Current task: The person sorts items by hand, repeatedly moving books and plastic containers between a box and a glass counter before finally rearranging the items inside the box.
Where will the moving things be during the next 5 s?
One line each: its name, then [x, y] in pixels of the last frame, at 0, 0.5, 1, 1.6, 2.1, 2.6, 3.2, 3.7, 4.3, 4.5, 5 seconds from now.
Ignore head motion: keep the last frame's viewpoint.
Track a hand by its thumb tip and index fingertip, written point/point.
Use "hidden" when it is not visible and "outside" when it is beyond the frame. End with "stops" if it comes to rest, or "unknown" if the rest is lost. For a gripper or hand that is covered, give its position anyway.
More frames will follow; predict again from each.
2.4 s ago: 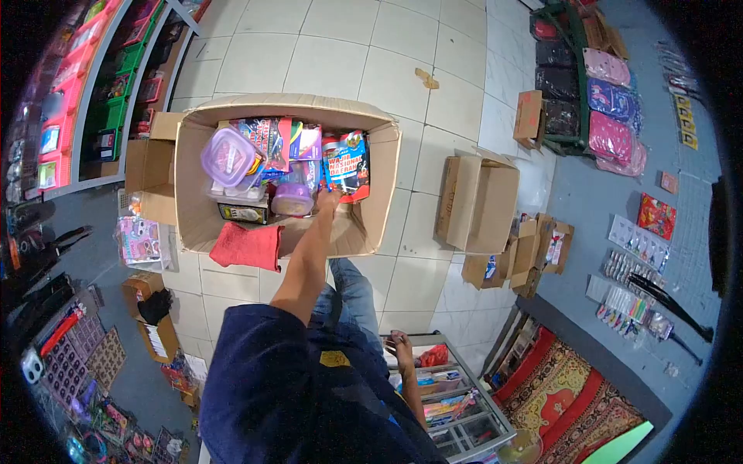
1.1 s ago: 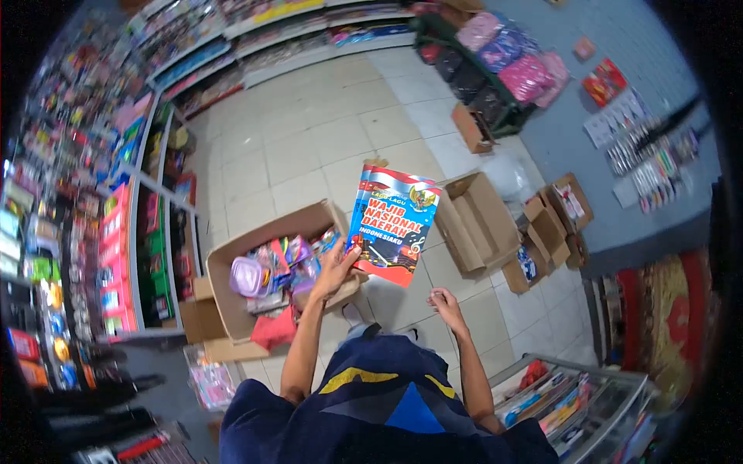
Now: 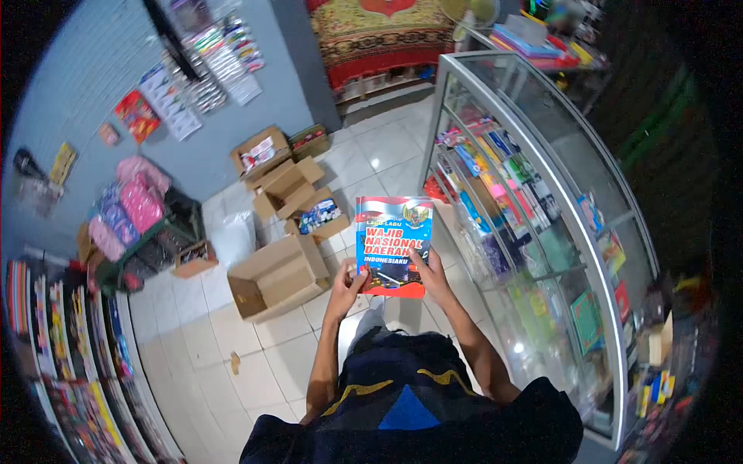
blue and red songbook stack: [392, 245] [430, 219] [618, 181] [611, 183] [505, 167] [524, 194] [591, 208] [590, 220] [591, 219] [584, 222] [591, 221]
left hand: [362, 269]/[364, 264] [409, 214]/[411, 209] [602, 156]/[598, 151] [603, 167]/[599, 168] [488, 154]/[486, 151] [513, 180]/[510, 175] [589, 190]/[582, 190] [588, 203]/[582, 197] [587, 198]/[585, 194] [581, 202]/[582, 198] [588, 194]/[588, 190]
right hand: [411, 253]/[408, 246] [446, 226]/[445, 227] [628, 199]/[619, 201] [617, 200]/[610, 204] [520, 184]/[514, 187] [505, 315]/[503, 313] [466, 340]/[466, 338] [509, 337]/[506, 339] [496, 335]/[493, 335] [488, 341]/[485, 339] [500, 334]/[496, 335]

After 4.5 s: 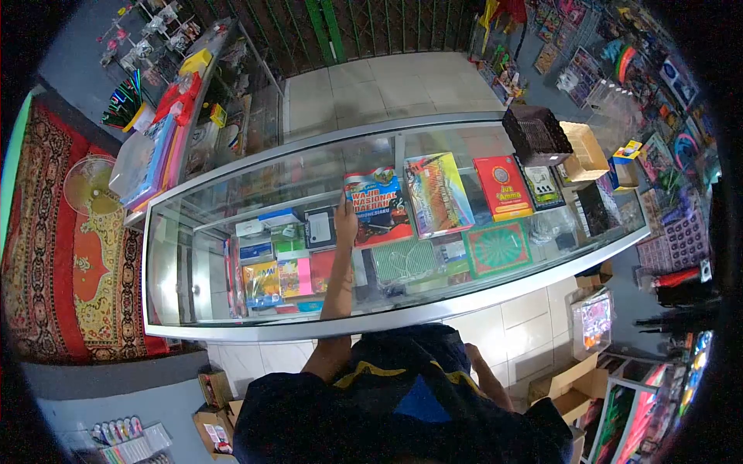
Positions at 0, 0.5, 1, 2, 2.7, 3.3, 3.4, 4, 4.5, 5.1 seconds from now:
left hand: [351, 203]/[346, 193] [343, 218]/[337, 204] [355, 293]/[355, 284] [377, 356]/[382, 352] [444, 389]/[441, 384] [454, 398]/[451, 390] [465, 401]/[462, 393] [532, 413]/[528, 407] [530, 406]/[526, 400] [528, 407]/[523, 402]
right hand: [460, 346]/[457, 346] [458, 343]/[457, 343] [444, 370]/[443, 370] [431, 423]/[430, 421] outside outside outside outside outside outside

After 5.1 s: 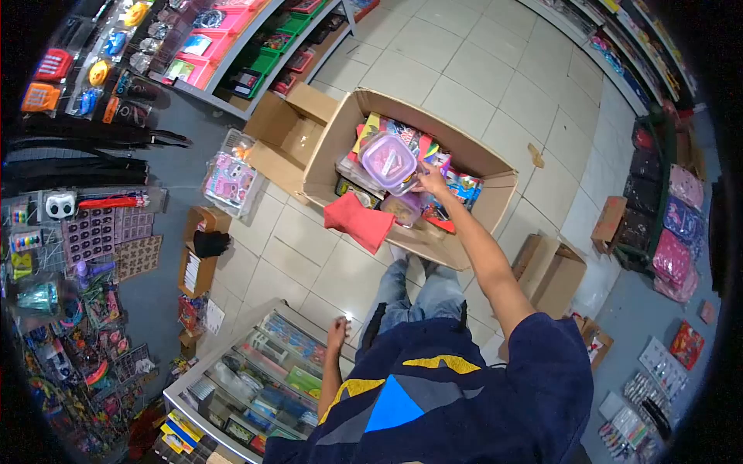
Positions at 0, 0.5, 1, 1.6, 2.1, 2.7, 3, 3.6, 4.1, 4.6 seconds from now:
plastic container with purple lid: [388, 160] [438, 221] [441, 220] [435, 219] [434, 224] [434, 224] [434, 224] [434, 224] [434, 224] [437, 213]
yellow, blue and red songbook: [401, 137] [401, 137] [401, 137] [401, 137] [391, 144] [395, 144] [396, 159] [349, 208] [313, 267] [321, 266]
left hand: [344, 319]/[346, 318] [348, 301]/[349, 300] [348, 312]/[349, 311] [347, 301]/[348, 301] [347, 302]/[347, 301] [351, 307]/[352, 307] [333, 283]/[330, 279] [341, 228]/[340, 217] [305, 284]/[303, 273] [312, 281]/[312, 271]
right hand: [418, 174]/[417, 162] [457, 204]/[450, 198] [453, 199]/[447, 196] [445, 193]/[449, 183] [408, 167]/[406, 169] [413, 164]/[412, 160] [403, 186]/[409, 172] [423, 231]/[421, 224] [453, 200]/[449, 193] [464, 193]/[463, 191]

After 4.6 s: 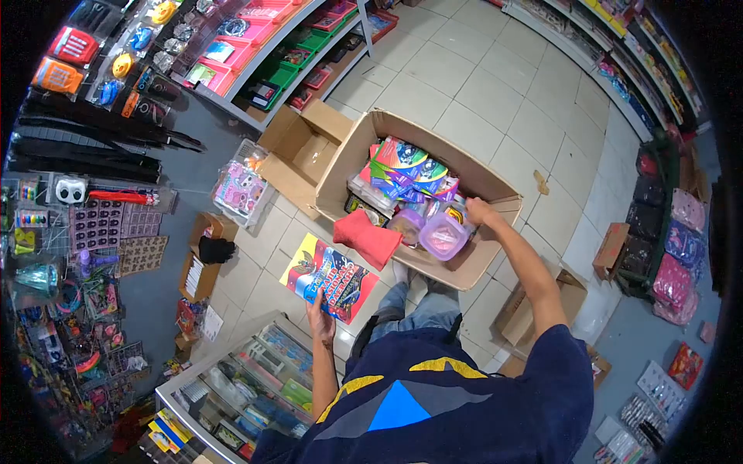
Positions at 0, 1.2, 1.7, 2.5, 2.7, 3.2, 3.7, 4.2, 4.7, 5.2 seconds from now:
plastic container with purple lid: [443, 234] [387, 150] stops
yellow, blue and red songbook: [329, 278] [356, 284] [352, 299] [360, 295] [362, 300] [361, 303] [359, 306] [357, 306] [354, 303] [333, 286]
blue and red songbook: [470, 210] [470, 210] [470, 210] [453, 215] [453, 216] [453, 220] [455, 215] [451, 215] [449, 218] [429, 230]
left hand: [319, 292]/[319, 283] [342, 293]/[343, 287] [340, 310]/[340, 304] [349, 308]/[348, 302] [350, 312]/[349, 307] [350, 316]/[350, 310] [348, 318]/[346, 313] [348, 318]/[347, 313] [345, 314]/[344, 309] [327, 296]/[326, 292]
right hand: [470, 216]/[469, 214] [444, 238]/[456, 236] [462, 207]/[469, 194] [457, 231]/[463, 206] [459, 217]/[464, 204] [459, 222]/[461, 210] [441, 238]/[433, 232] [437, 253]/[432, 240] [447, 243]/[444, 230] [453, 238]/[454, 234]

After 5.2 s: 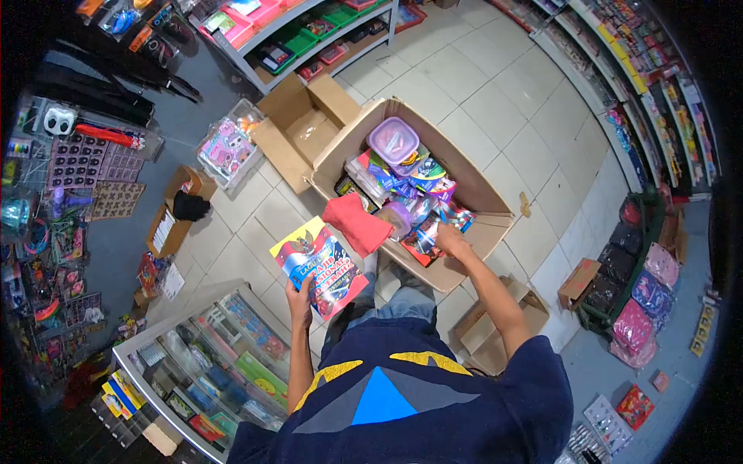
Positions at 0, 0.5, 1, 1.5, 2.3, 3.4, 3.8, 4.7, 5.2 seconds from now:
yellow, blue and red songbook: [318, 267] [364, 245] [374, 221] [386, 242] [299, 404] outside outside hidden hidden
blue and red songbook: [435, 230] [454, 249] [402, 250] [423, 267] [341, 406] outside outside outside outside
left hand: [310, 276]/[309, 271] [355, 244]/[339, 220] [386, 249]/[388, 231] [400, 263]/[391, 249] [326, 424]/[317, 424] outside outside outside outside
right hand: [441, 240]/[442, 236] [461, 260]/[471, 236] [399, 295]/[400, 269] [421, 308]/[421, 289] [340, 396]/[343, 386] outside outside outside outside

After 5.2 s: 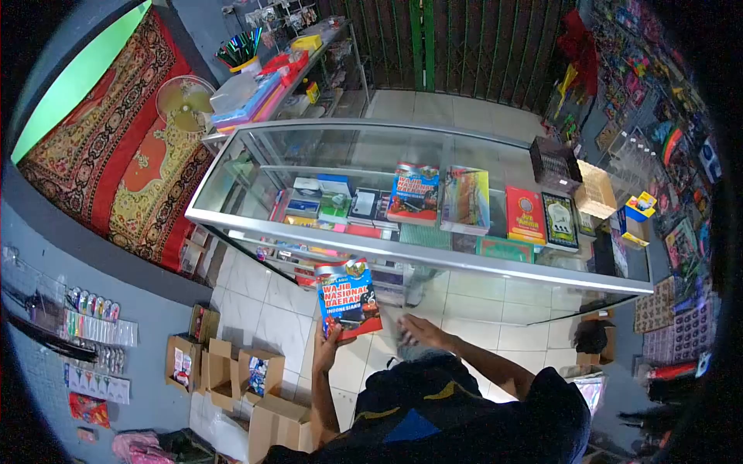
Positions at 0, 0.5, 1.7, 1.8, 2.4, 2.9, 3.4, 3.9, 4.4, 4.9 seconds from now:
blue and red songbook: [347, 299] [385, 211] [415, 194] [416, 192] [417, 190] [416, 193] [416, 193] [416, 193] [416, 193] hidden
left hand: [339, 326]/[336, 315] [372, 228]/[369, 217] [402, 206]/[394, 187] [404, 205]/[398, 184] [408, 208]/[402, 175] [400, 217]/[383, 186] [342, 298]/[338, 295] [343, 316]/[343, 319] [404, 329]/[401, 331] [457, 396]/[445, 391]
right hand: [404, 325]/[400, 325] [475, 344]/[474, 347] [444, 357]/[444, 359] [442, 359]/[441, 361] [439, 360]/[440, 361] [444, 355]/[443, 356] [446, 345]/[446, 346] [417, 397]/[417, 399] [393, 435]/[392, 434] [378, 462]/[377, 460]

